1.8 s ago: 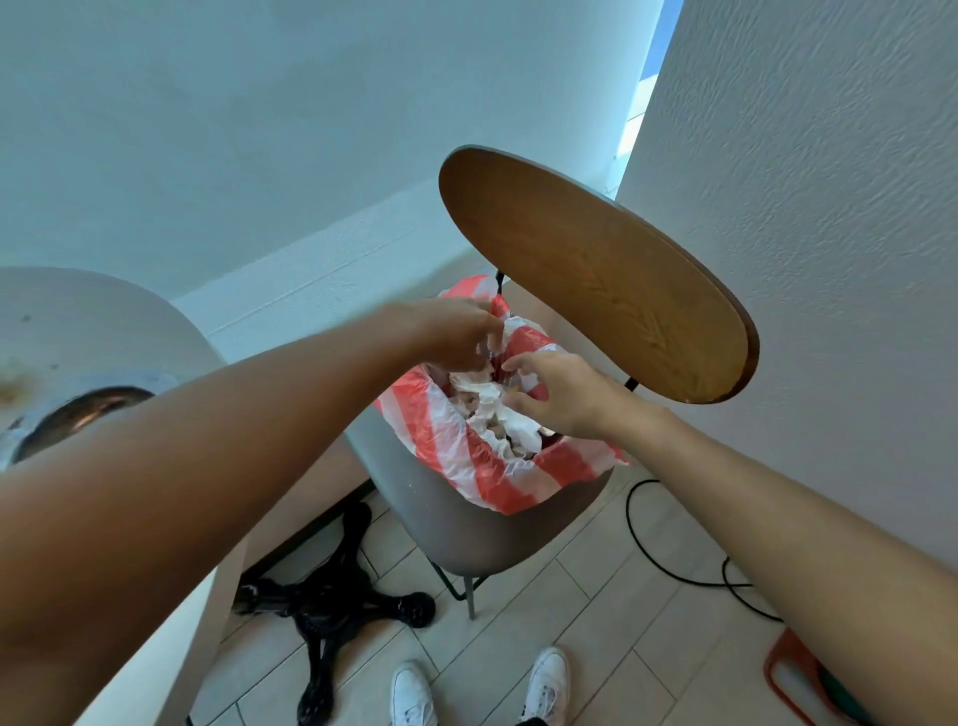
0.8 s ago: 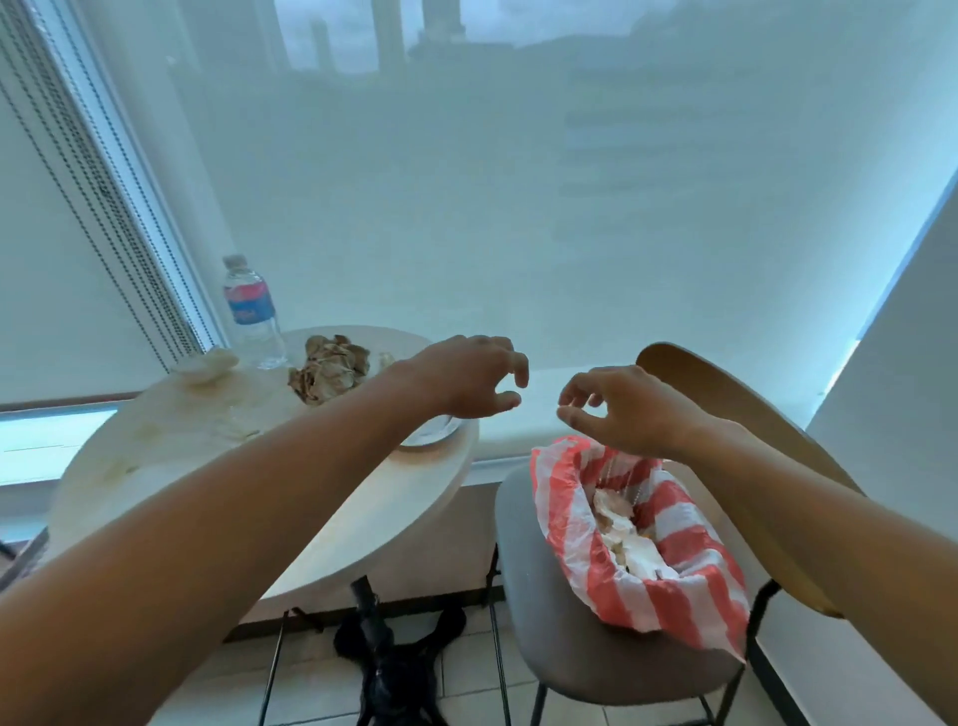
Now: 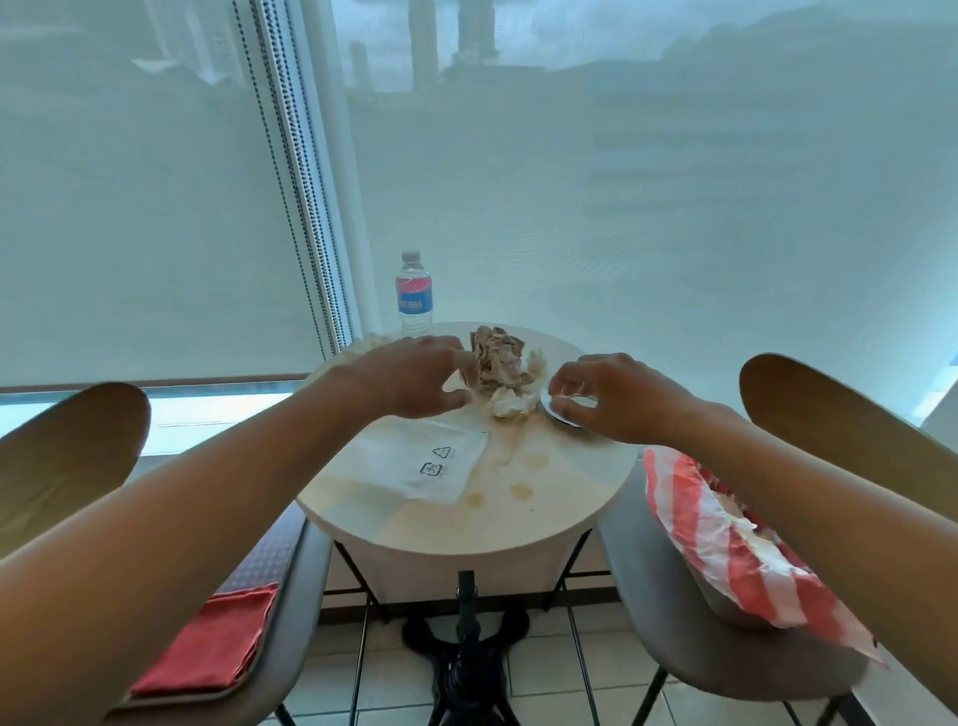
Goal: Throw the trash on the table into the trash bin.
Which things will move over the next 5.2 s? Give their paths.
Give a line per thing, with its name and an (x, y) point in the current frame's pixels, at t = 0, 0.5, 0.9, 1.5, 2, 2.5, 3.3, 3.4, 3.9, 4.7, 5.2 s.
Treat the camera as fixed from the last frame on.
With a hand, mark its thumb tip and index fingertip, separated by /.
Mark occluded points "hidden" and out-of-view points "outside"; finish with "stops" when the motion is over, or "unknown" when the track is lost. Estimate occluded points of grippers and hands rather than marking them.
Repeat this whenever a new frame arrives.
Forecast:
translucent plastic wrapper: (416, 457) (416, 457) (416, 457) (437, 450) (422, 450) (429, 452) (437, 400) (437, 390) (447, 315) (740, 363) (820, 440)
crumpled tissue with toothpick: (512, 401) (512, 401) (512, 401) (498, 404) (503, 400) (500, 406) (494, 399) (492, 391) (511, 337) (806, 417) (841, 493)
left hand: (472, 397)/(474, 384) (432, 428)/(431, 418) (443, 502)/(444, 433) (429, 457)/(429, 453) (414, 440)/(442, 419) (445, 499)/(456, 448) (413, 388)/(415, 389) (408, 381)/(412, 378) (408, 317)/(423, 306) (695, 356)/(716, 352) (781, 421)/(798, 426)
right hand: (553, 405)/(554, 400) (505, 409)/(503, 401) (505, 422)/(483, 407) (508, 399)/(487, 398) (494, 413)/(480, 405) (493, 413)/(481, 410) (494, 407)/(478, 400) (491, 401)/(475, 393) (506, 351)/(492, 339) (789, 431)/(779, 417) (823, 506)/(811, 489)

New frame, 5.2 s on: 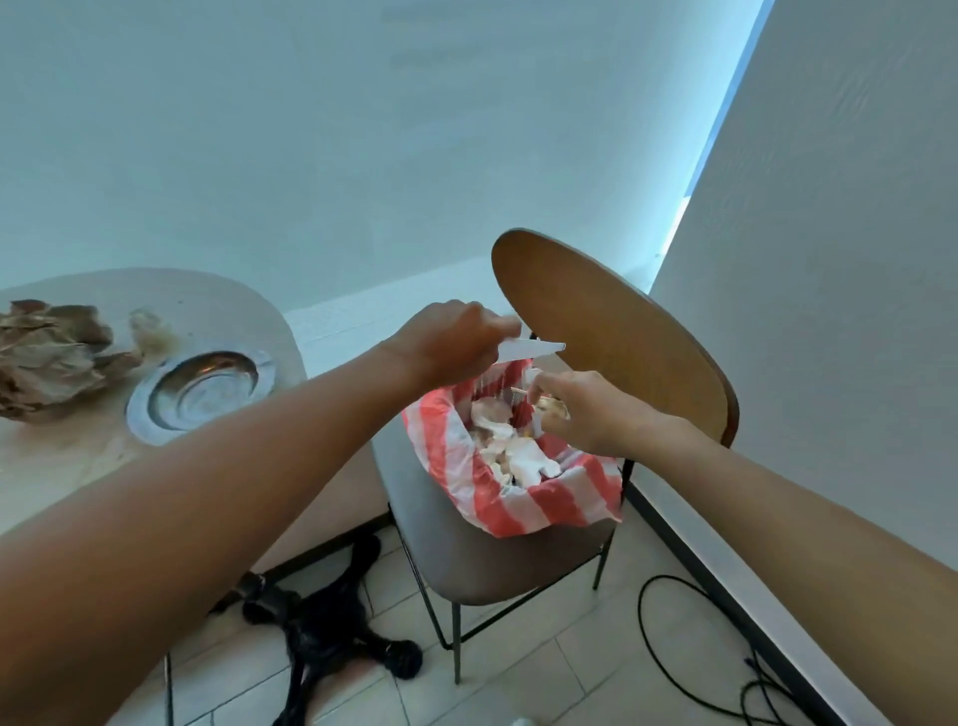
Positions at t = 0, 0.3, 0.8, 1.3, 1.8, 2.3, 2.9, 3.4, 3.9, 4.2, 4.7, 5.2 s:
translucent plastic wrapper: (527, 349) (523, 384) (496, 430) (506, 444) (480, 424) stops
crumpled tissue with toothpick: (549, 406) (536, 422) (515, 451) (505, 467) stops
crumpled brown paper: (52, 356) (52, 356) (52, 356) (52, 356) (52, 356) (52, 356) (52, 356) (81, 348) (113, 343) (115, 346) (43, 317) outside
small stained tissue scrap: (150, 331) (150, 331) (150, 331) (150, 331) (150, 331) (150, 331) (150, 331) (150, 331) (150, 331) (132, 341) (114, 321) outside
left hand: (483, 337)/(506, 335) (498, 361)/(521, 362) (469, 425)/(478, 422) (494, 437)/(481, 434) (491, 377)/(491, 363) (377, 352)/(379, 325) outside outside (101, 374)/(74, 299) (99, 375)/(91, 321) (5, 349)/outside outside
right hand: (541, 420)/(529, 403) (532, 429)/(524, 417) (514, 452)/(510, 439) (516, 456)/(517, 454) (513, 413)/(521, 401) (412, 388)/(413, 358) (112, 463)/(134, 409) (89, 410)/(109, 373) (126, 332)/(104, 323) (132, 339)/(117, 339) (91, 330)/(80, 342) outside

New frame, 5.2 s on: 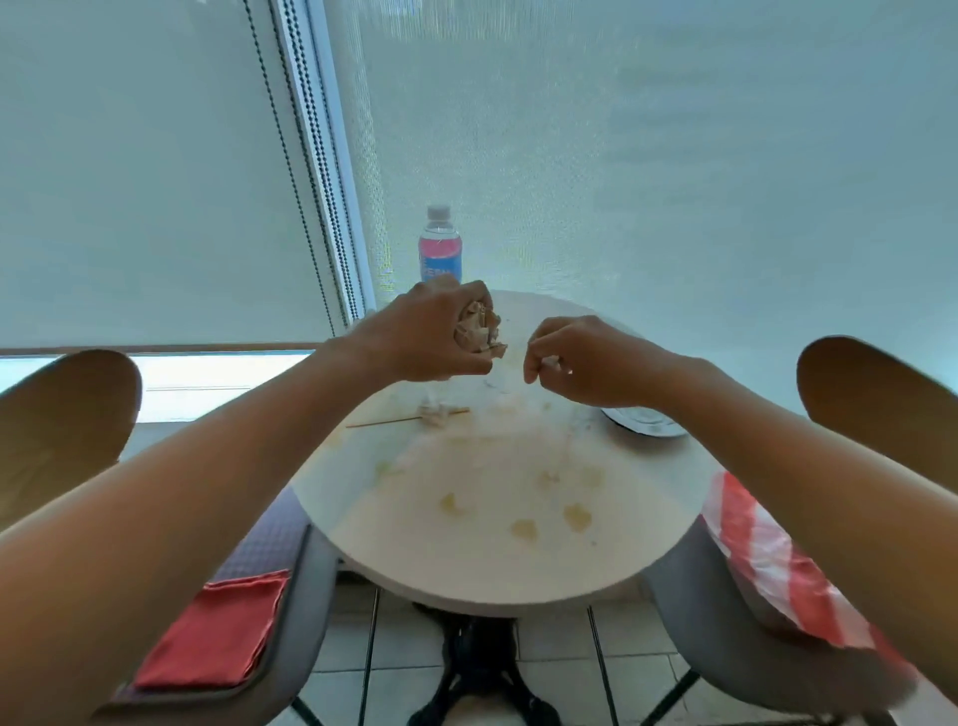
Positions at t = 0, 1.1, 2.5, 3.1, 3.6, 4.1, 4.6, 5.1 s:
crumpled brown paper: (476, 328) (824, 415) (804, 505) stops
small stained tissue scrap: (552, 364) (929, 489) (849, 549) (849, 549) hidden hidden hidden hidden
left hand: (495, 361)/(489, 320) (912, 468)/(880, 397) (862, 463)/(856, 447) (857, 437)/(842, 408) (659, 428)/(650, 392) (506, 458)/(505, 424) (517, 445)/(509, 417) (453, 427)/(439, 409)
right hand: (545, 371)/(532, 384) (950, 504)/(924, 484) (870, 502)/(866, 493) (897, 468)/(876, 445) (748, 457)/(729, 425) (604, 456)/(585, 444) (572, 448)/(552, 445) (563, 442)/(565, 445)

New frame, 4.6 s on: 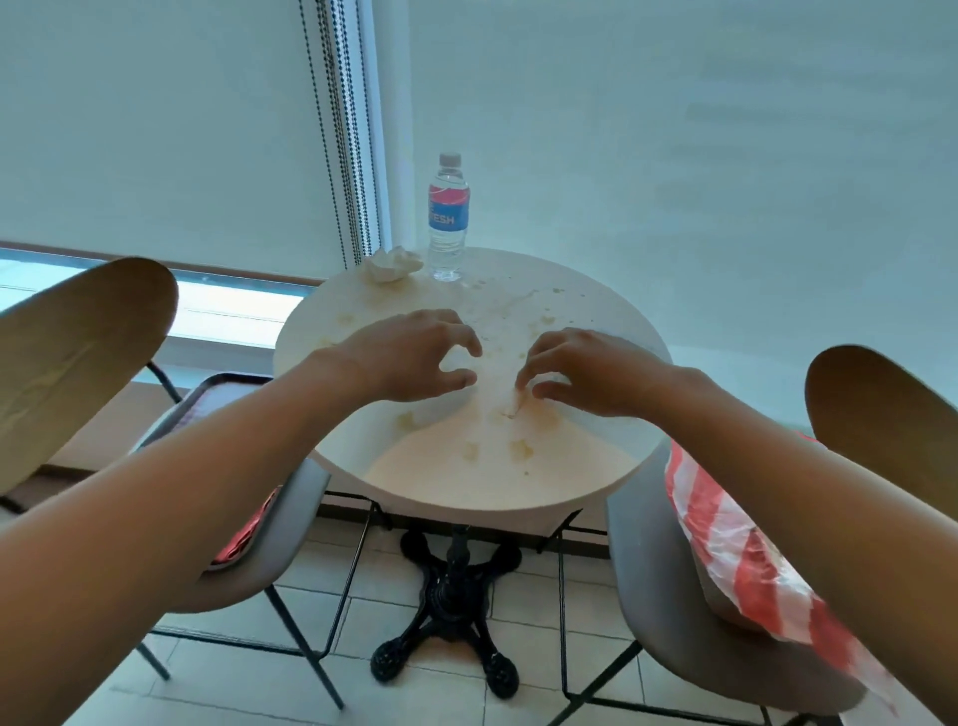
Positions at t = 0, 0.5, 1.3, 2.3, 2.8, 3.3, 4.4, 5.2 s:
wooden stick with tissue scrap: hidden (412, 347) (424, 343) (434, 326) (461, 295) (622, 352) (820, 500) (792, 543)
wooden stir stick: (518, 401) (519, 399) (481, 354) (495, 339) (513, 338) (669, 374) (838, 529) (820, 562)
left hand: (478, 377)/(479, 353) (425, 354)/(418, 339) (429, 339)/(424, 344) (425, 319)/(413, 325) (461, 285)/(442, 288) (613, 329)/(601, 339) (802, 483)/(802, 490) (865, 451)/(852, 451)
right hand: (531, 389)/(514, 386) (525, 385)/(527, 388) (511, 335)/(507, 350) (522, 330)/(499, 336) (547, 334)/(523, 337) (702, 384)/(694, 378) (856, 538)/(836, 530) (864, 507)/(857, 502)

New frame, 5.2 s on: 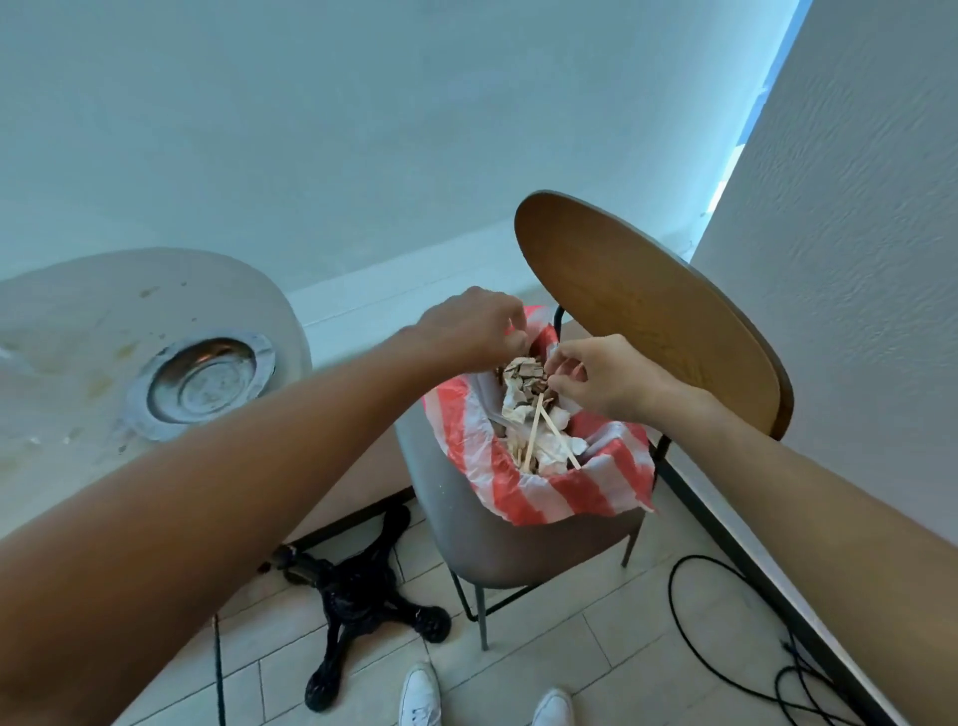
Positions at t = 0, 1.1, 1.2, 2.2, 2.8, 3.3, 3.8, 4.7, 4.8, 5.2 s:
crumpled white napkin: outside outside outside outside outside outside (358, 343) (532, 416) stops
left hand: (525, 330)/(524, 331) outside outside outside outside outside (315, 365)/(324, 349) (524, 413)/(525, 391) (521, 410)/(520, 384) (511, 385)/(511, 359)
right hand: (553, 380)/(550, 376) outside outside outside outside outside (273, 368)/(304, 344) (536, 415)/(531, 395) (537, 416)/(531, 390) (557, 395)/(546, 361)

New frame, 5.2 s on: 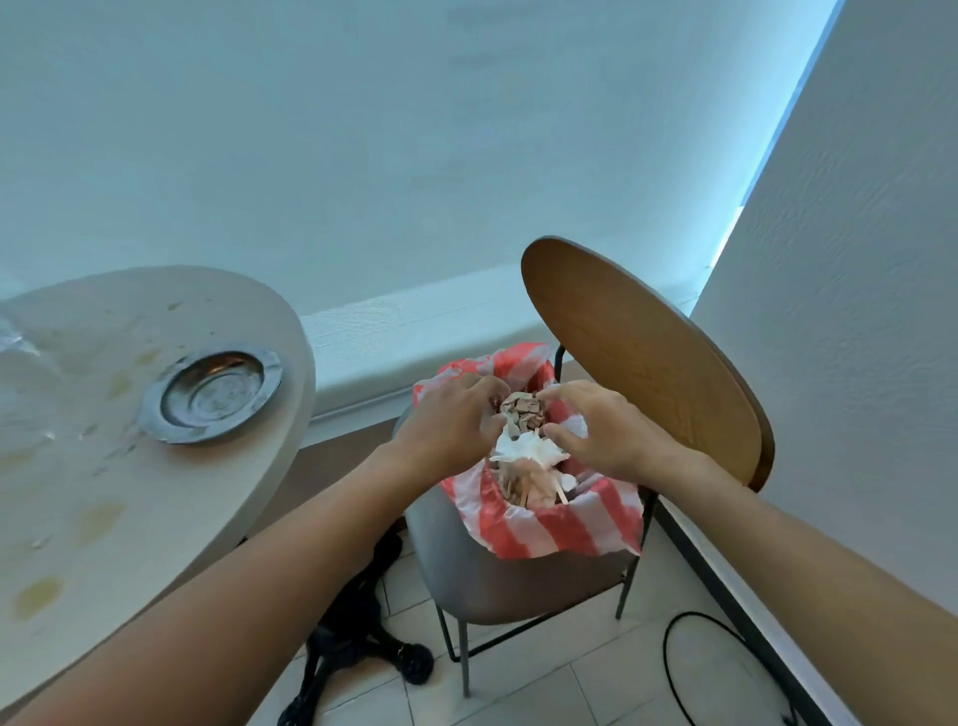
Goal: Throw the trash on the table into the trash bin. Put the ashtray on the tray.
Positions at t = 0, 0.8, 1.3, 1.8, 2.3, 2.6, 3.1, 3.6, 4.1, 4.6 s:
round metal ashtray: (211, 394) (211, 394) (211, 394) (211, 394) (210, 394) (200, 381) (51, 385) outside outside outside
left hand: (503, 415)/(505, 391) (262, 400)/(261, 354) (86, 473)/(96, 421) (104, 399)/(113, 368) (116, 402)/(139, 394) (110, 389)/(130, 379) outside outside outside outside
right hand: (546, 429)/(538, 395) (326, 402)/(318, 345) (181, 472)/(186, 411) (233, 390)/(246, 354) (262, 376)/(260, 361) (251, 361)/(246, 349) (114, 350)/(104, 340) outside outside outside

